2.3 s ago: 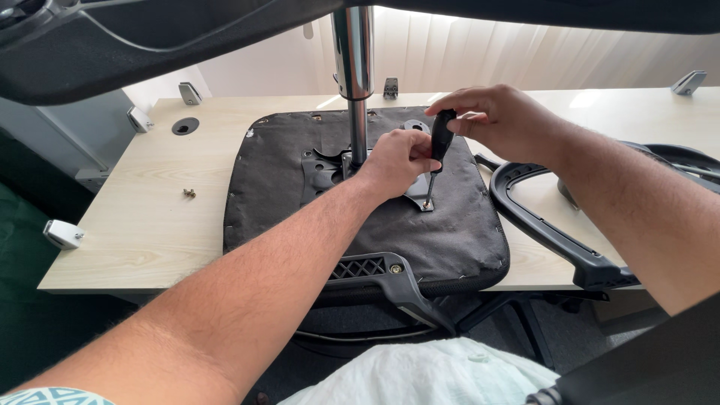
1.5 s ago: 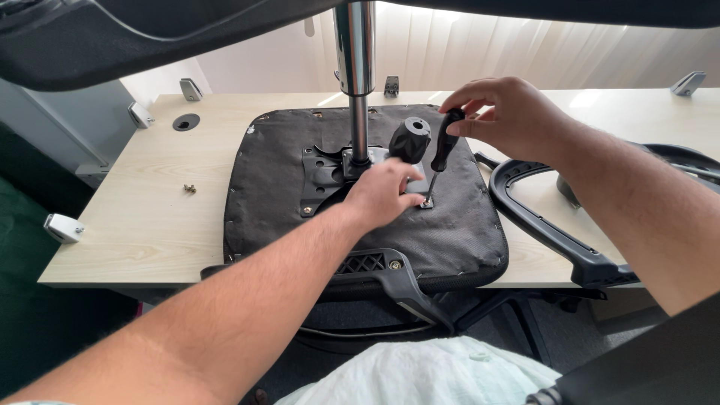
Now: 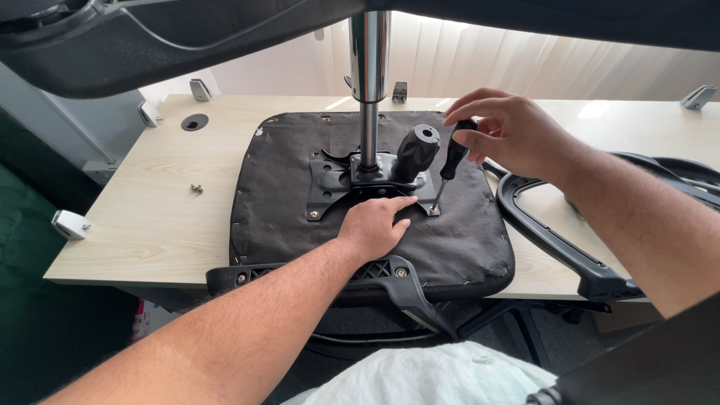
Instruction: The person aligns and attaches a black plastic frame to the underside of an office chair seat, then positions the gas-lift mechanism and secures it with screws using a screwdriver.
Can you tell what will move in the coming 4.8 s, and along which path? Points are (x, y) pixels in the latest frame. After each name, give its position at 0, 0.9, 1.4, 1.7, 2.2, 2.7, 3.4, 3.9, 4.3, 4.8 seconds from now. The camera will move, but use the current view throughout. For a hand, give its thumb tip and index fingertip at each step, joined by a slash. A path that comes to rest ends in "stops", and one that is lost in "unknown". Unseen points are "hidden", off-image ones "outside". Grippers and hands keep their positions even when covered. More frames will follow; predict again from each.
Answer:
right hand: (453, 138)/(446, 124) (460, 137)/(450, 125) (444, 144)/(449, 137) (456, 138)/(445, 127) (445, 144)/(441, 135) (438, 154)/(447, 137) (442, 139)/(474, 142) (451, 131)/(452, 134) (439, 132)/(433, 117) (443, 137)/(440, 126)

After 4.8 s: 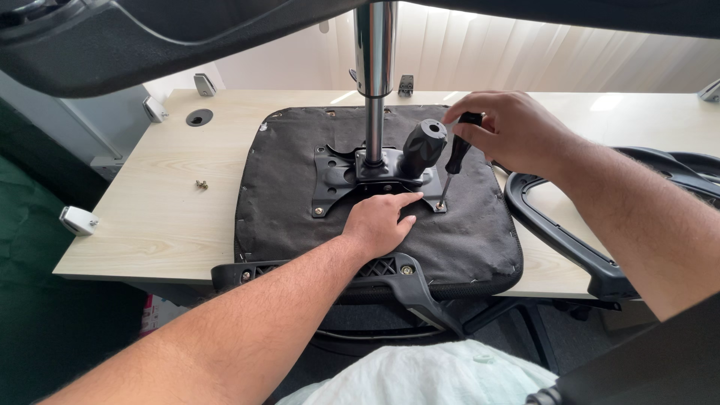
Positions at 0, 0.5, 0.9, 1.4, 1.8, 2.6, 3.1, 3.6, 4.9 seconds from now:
right hand: (451, 132)/(447, 121) (459, 141)/(457, 127) (446, 141)/(455, 135) (456, 131)/(470, 133) (457, 135)/(464, 132) (454, 118)/(447, 121) (446, 131)/(451, 130) (456, 130)/(459, 132) (445, 153)/(474, 144)

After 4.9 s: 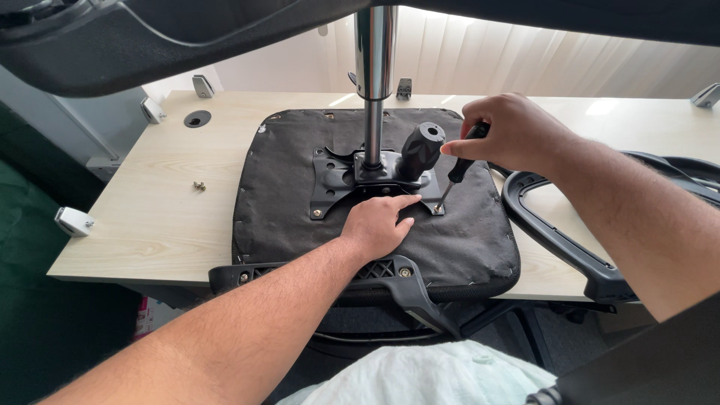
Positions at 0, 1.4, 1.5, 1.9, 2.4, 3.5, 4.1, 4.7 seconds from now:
right hand: (444, 155)/(473, 147) (447, 134)/(452, 158) (451, 121)/(452, 159) (468, 119)/(448, 142) (445, 134)/(455, 130) (446, 126)/(456, 149) (454, 155)/(462, 149) (437, 152)/(463, 147)

